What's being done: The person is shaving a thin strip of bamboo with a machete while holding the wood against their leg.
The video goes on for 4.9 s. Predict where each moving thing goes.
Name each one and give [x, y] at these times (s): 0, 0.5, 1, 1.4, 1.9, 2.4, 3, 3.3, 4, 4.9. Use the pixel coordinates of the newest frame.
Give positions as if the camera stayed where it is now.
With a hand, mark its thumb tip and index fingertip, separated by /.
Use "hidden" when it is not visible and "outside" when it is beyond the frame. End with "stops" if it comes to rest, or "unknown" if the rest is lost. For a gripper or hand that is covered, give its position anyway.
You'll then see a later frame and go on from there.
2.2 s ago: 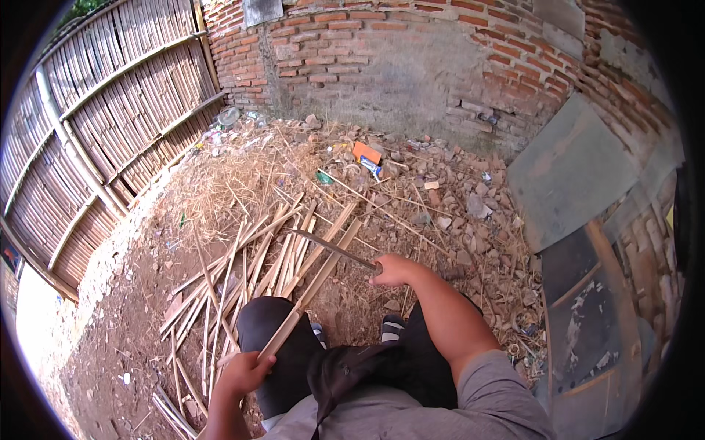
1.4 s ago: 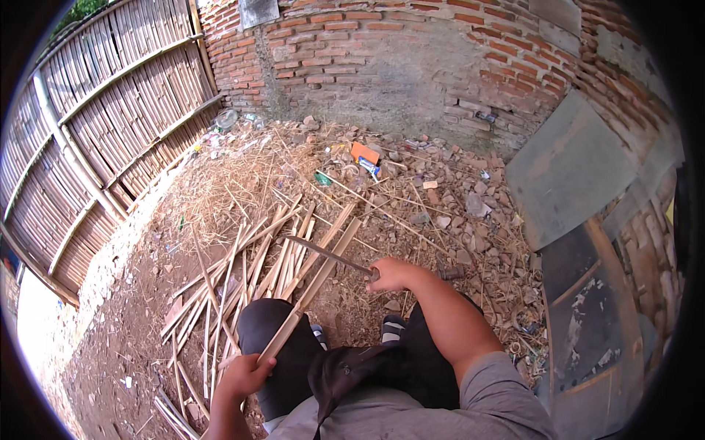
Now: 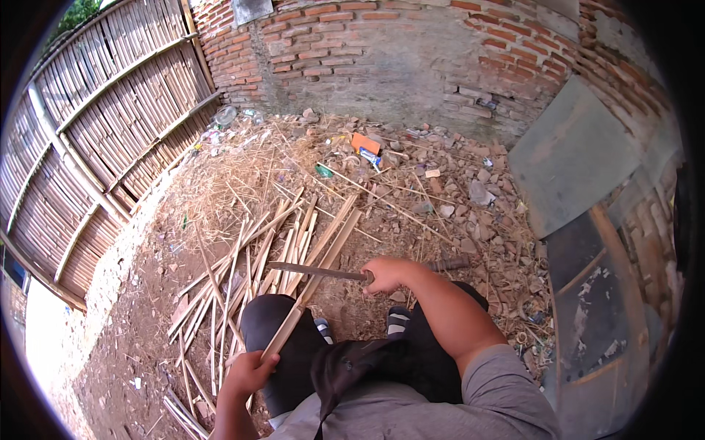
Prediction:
dark steel machete: [323, 272] [328, 264] [337, 248] [345, 234] [332, 252] [321, 275] [322, 272] [329, 258] [329, 258] [334, 251]
right hand: [365, 294]/[366, 279] [367, 291]/[367, 275] [372, 283]/[375, 265] [378, 277]/[380, 259] [371, 286]/[374, 272] [365, 295]/[366, 280] [363, 297]/[363, 282] [370, 287]/[373, 273] [368, 291]/[369, 273] [372, 282]/[373, 265]

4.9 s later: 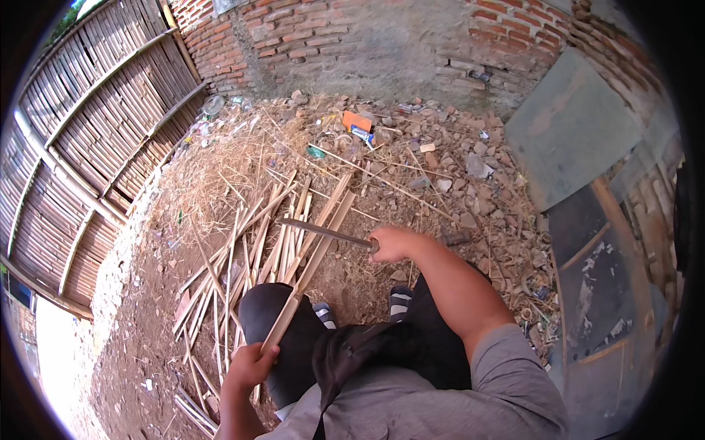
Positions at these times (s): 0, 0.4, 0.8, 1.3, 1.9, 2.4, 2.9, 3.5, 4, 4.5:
dark steel machete: [331, 233] [328, 238] [318, 259] [332, 233] [325, 243] [327, 238] stops
right hand: [371, 264]/[371, 246] [370, 270]/[370, 256] [365, 279]/[362, 262] [370, 264]/[372, 250] [369, 270]/[371, 256] [368, 266]/[368, 251] stops

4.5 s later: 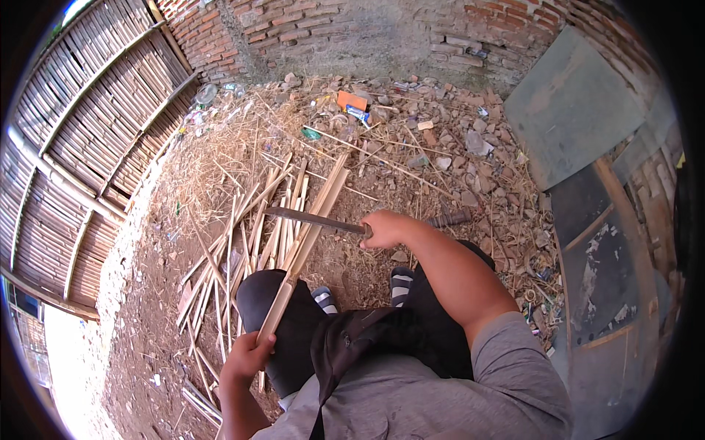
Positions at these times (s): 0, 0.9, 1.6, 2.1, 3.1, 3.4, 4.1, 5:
dark steel machete: [321, 220] [329, 205] [311, 244] [319, 224] [321, 228] [328, 209] [320, 220] [320, 222]
right hand: [362, 250]/[363, 233] [372, 233]/[372, 217] [363, 257]/[359, 242] [365, 248]/[365, 231] [366, 246]/[367, 231] [368, 237]/[370, 223] [366, 243]/[366, 228] [363, 247]/[364, 231]

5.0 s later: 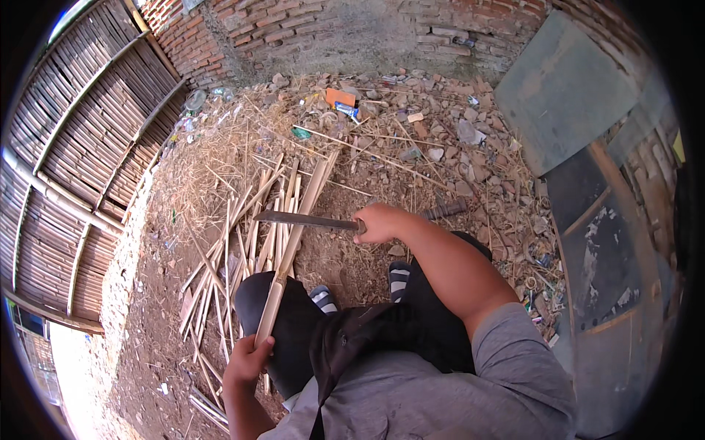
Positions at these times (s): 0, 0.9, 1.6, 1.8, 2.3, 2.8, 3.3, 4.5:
dark steel machete: [313, 221] [311, 223] [320, 191] [308, 216] [309, 212] [310, 213] [310, 224] [319, 196]
left hand: [272, 339]/[271, 353] [270, 338]/[268, 354] [268, 339]/[269, 355] [266, 348]/[265, 364] [266, 356]/[259, 364] [264, 353]/[260, 360] [266, 351]/[263, 359] [266, 347]/[261, 347]
right hand: [357, 244]/[358, 227] [359, 251]/[357, 236] [360, 221]/[366, 207] [356, 233]/[358, 218] [363, 231]/[359, 220] [362, 230]/[356, 218] [362, 235]/[357, 231] [357, 221]/[362, 213]

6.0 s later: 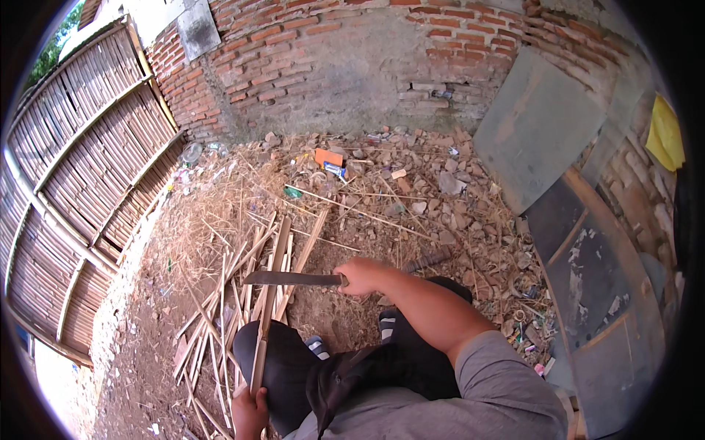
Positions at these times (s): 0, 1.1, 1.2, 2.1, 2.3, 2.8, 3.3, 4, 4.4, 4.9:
dark steel machete: [298, 279] [298, 286] [299, 286] [298, 287] [299, 287] [298, 286] [299, 286] [300, 283] [297, 307] [296, 300]
left hand: [265, 390]/[259, 394] [263, 391]/[255, 395] [263, 390]/[254, 393] [263, 390]/[256, 398] [264, 389]/[256, 396] [264, 389]/[256, 396] [264, 389]/[257, 396] [259, 384]/[255, 392] [262, 382]/[253, 378] [263, 380]/[253, 377]
right hand: [343, 293]/[340, 283] [342, 298]/[340, 287] [342, 297]/[340, 286] [342, 299]/[338, 287] [342, 300]/[339, 288] [342, 300]/[338, 288] [344, 298]/[340, 287] [344, 293]/[344, 282] [343, 305]/[341, 295] [341, 309]/[340, 297]

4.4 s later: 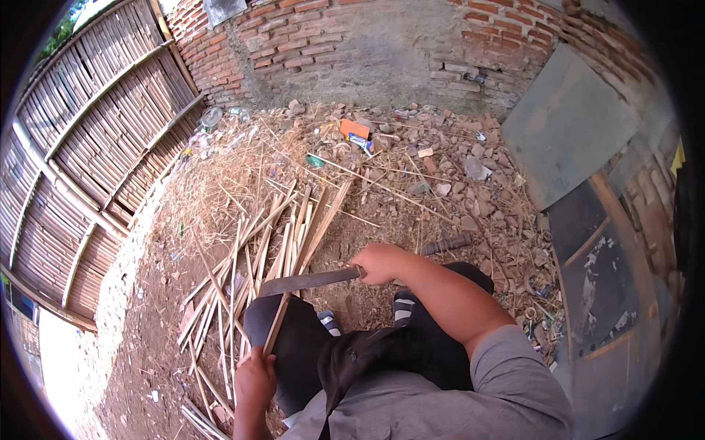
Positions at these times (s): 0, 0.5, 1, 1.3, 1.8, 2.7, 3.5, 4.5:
dark steel machete: [314, 280] [313, 273] [320, 256] [317, 269] [315, 269] [321, 259] [325, 248] [324, 248]

